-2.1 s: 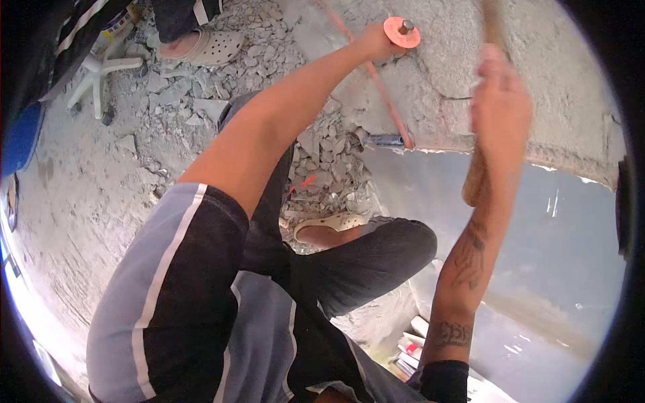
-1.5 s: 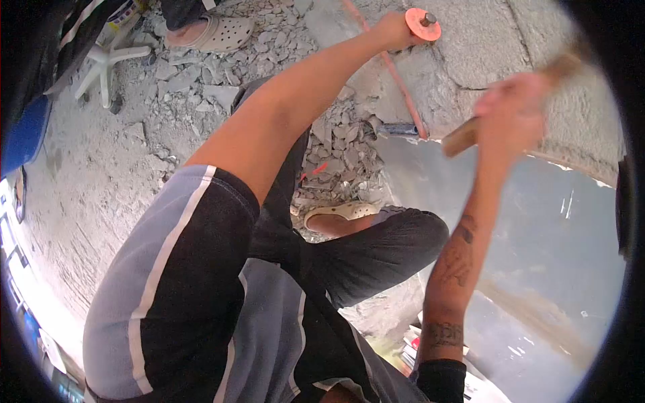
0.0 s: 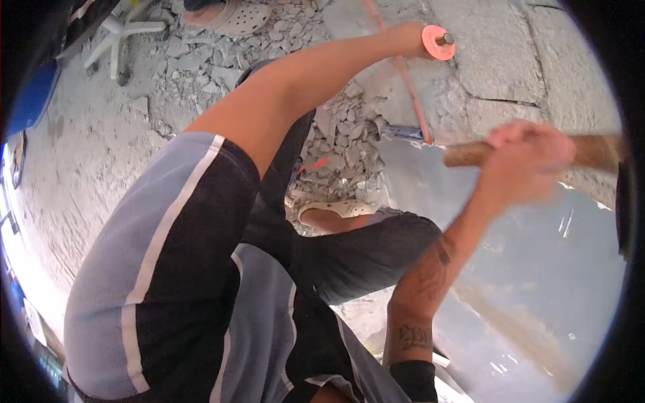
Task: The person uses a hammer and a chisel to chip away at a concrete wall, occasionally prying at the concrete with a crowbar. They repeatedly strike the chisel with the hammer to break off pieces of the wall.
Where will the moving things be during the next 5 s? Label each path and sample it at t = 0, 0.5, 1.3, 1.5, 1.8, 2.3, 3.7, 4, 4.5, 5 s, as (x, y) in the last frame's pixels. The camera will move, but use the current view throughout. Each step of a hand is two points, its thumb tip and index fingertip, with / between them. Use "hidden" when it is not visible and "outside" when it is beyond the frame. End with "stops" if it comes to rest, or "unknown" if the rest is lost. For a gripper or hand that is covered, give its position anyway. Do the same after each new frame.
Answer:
chisel with orange hand guard: (436, 42) (436, 43) (405, 13) (413, 21) (431, 47) (439, 37) (436, 38) (445, 55) (448, 77) (453, 63)
claw hammer with wooden handle: (559, 151) (493, 100) (459, 151) (461, 149) (465, 146) (468, 146) (467, 147) (466, 151) (440, 141) (446, 130)
left hand: (437, 55)/(430, 42) (437, 58)/(431, 42) (419, 25)/(410, 17) (423, 33)/(418, 22) (434, 54)/(429, 40) (446, 53)/(441, 35) (442, 51)/(439, 38) (441, 66)/(439, 53) (443, 81)/(437, 74) (445, 68)/(439, 64)
right hand: (529, 109)/(504, 115) (485, 89)/(477, 101) (458, 147)/(440, 160) (461, 149)/(440, 159) (462, 149)/(442, 154) (466, 148)/(447, 143) (468, 153)/(446, 144) (466, 156)/(445, 148) (445, 142)/(425, 142) (453, 128)/(433, 139)

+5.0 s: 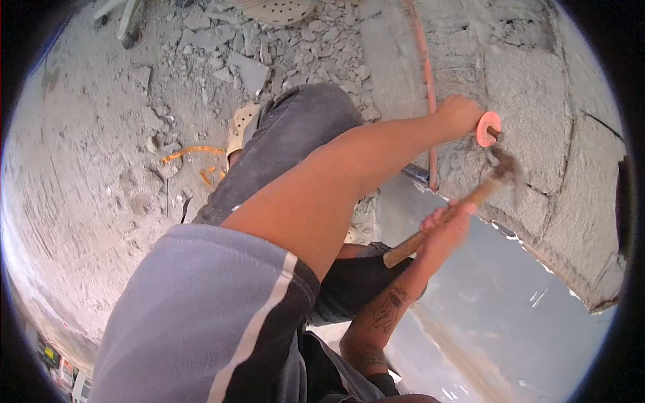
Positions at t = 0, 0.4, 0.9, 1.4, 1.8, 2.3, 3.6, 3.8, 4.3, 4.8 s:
chisel with orange hand guard: (486, 128) (484, 131) (484, 132) (483, 128) (485, 59) (374, 55) (395, 95) (394, 97) (395, 107) (396, 105)
claw hammer with wooden handle: (466, 204) (481, 215) (517, 264) (499, 239) (454, 231) (443, 229) (396, 179) (394, 182) (358, 192) (397, 162)
left hand: (476, 131)/(472, 125) (474, 131)/(470, 127) (470, 132)/(469, 126) (470, 126)/(467, 118) (496, 67)/(484, 60) (389, 39)/(388, 43) (398, 121)/(397, 117) (400, 119)/(398, 115) (409, 106)/(407, 101) (407, 105)/(403, 98)
right hand: (474, 206)/(450, 206) (497, 213)/(475, 212) (522, 249)/(499, 238) (497, 215)/(479, 211) (462, 226)/(440, 227) (451, 226)/(428, 226) (383, 206)/(405, 201) (383, 206)/(405, 202) (368, 202)/(401, 200) (389, 183)/(414, 186)

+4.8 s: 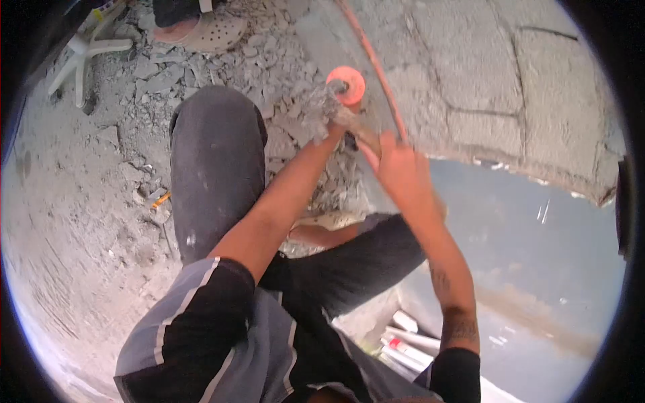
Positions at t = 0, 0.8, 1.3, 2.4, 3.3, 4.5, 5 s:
chisel with orange hand guard: (348, 86) (344, 87) (345, 86) (357, 95) (350, 68) (398, 56) (456, 66)
claw hammer with wooden handle: (363, 133) (344, 149) (351, 151) (375, 134) (455, 171) (442, 158) (480, 194)
left hand: (358, 83)/(352, 78) (358, 89)/(353, 83) (358, 86)/(353, 79) (347, 101)/(344, 90) (369, 66)/(364, 66) (408, 68)/(410, 59) (479, 71)/(470, 70)
right hand: (362, 154)/(386, 149) (352, 170)/(382, 160) (357, 153)/(382, 150) (367, 145)/(385, 145) (454, 165)/(441, 181) (442, 160)/(433, 178) (475, 187)/(461, 192)

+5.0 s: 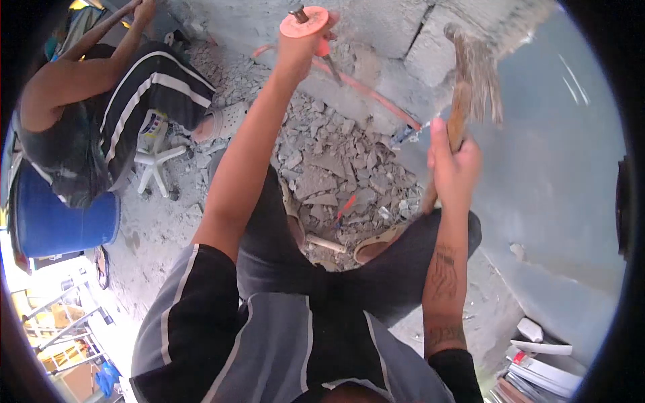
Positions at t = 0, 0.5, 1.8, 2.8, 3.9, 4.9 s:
chisel with orange hand guard: (313, 35) (285, 77) (283, 74) (342, 147) (325, 29) (339, 30)
claw hammer with wooden handle: (457, 123) (479, 166) (448, 140) (470, 144) (494, 153) (371, 6)
left hand: (334, 15)/(332, 23) (309, 26)/(307, 33) (283, 60)/(287, 65) (357, 137)/(350, 143) (342, 16)/(342, 26) (354, 28)/(353, 22)
right hand: (431, 118)/(435, 137) (477, 136)/(469, 154) (440, 112)/(437, 138) (466, 125)/(452, 141) (507, 151)/(473, 144) (345, 12)/(378, 12)

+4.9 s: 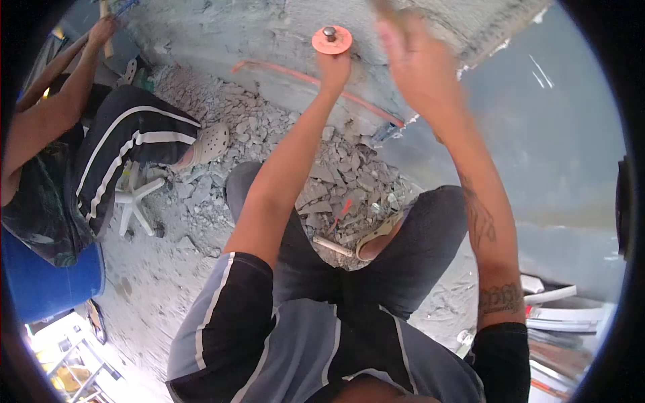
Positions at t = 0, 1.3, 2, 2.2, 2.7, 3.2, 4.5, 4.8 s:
chisel with orange hand guard: (332, 42) (318, 45) (341, 56) (342, 58) (370, 75) (369, 73) (382, 81) (388, 86)
claw hammer with wooden handle: (398, 30) (487, 131) (449, 69) (451, 70) (487, 135) (448, 129) (498, 183) (476, 156)
left hand: (346, 41)/(345, 34) (336, 36)/(334, 43) (354, 47)/(354, 48) (357, 53)/(355, 51) (377, 77)/(370, 62) (379, 75)/(372, 63) (396, 85)/(388, 72) (398, 90)/(391, 76)
right hand: (380, 35)/(398, 34) outside/(447, 19) (438, 65)/(444, 89) (433, 70)/(444, 85) (438, 127)/(434, 130) (414, 121)/(427, 122) (471, 141)/(457, 165) (441, 131)/(444, 151)

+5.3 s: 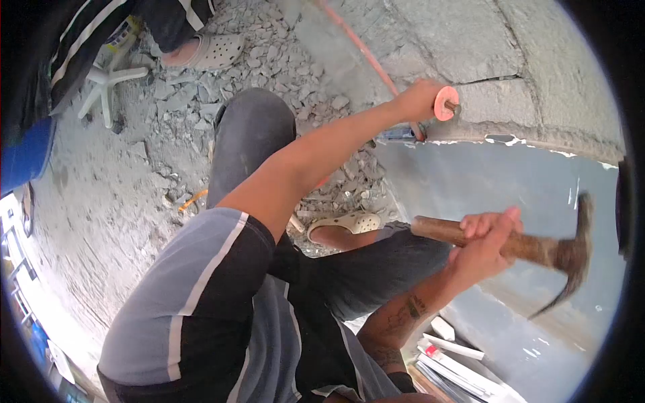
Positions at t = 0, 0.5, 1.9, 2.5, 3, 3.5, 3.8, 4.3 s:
chisel with orange hand guard: (443, 103) (385, 3) outside (333, 48) (302, 47) (333, 25) (345, 66) (344, 84)
claw hammer with wooden handle: (512, 244) (478, 226) (449, 217) (431, 193) (435, 201) (437, 202) (440, 202) (399, 174)
left hand: (451, 111)/(449, 100) (404, 2)/(400, 11) outside (346, 43)/(334, 36) (306, 27)/(310, 34) (345, 11)/(345, 21) (366, 62)/(357, 55) (361, 81)/(357, 75)
right hand: (510, 208)/(495, 216) (473, 204)/(465, 213) (449, 194)/(436, 207) (425, 170)/(412, 190) (434, 178)/(421, 198) (434, 180)/(421, 196) (448, 193)/(425, 197) (383, 181)/(390, 177)

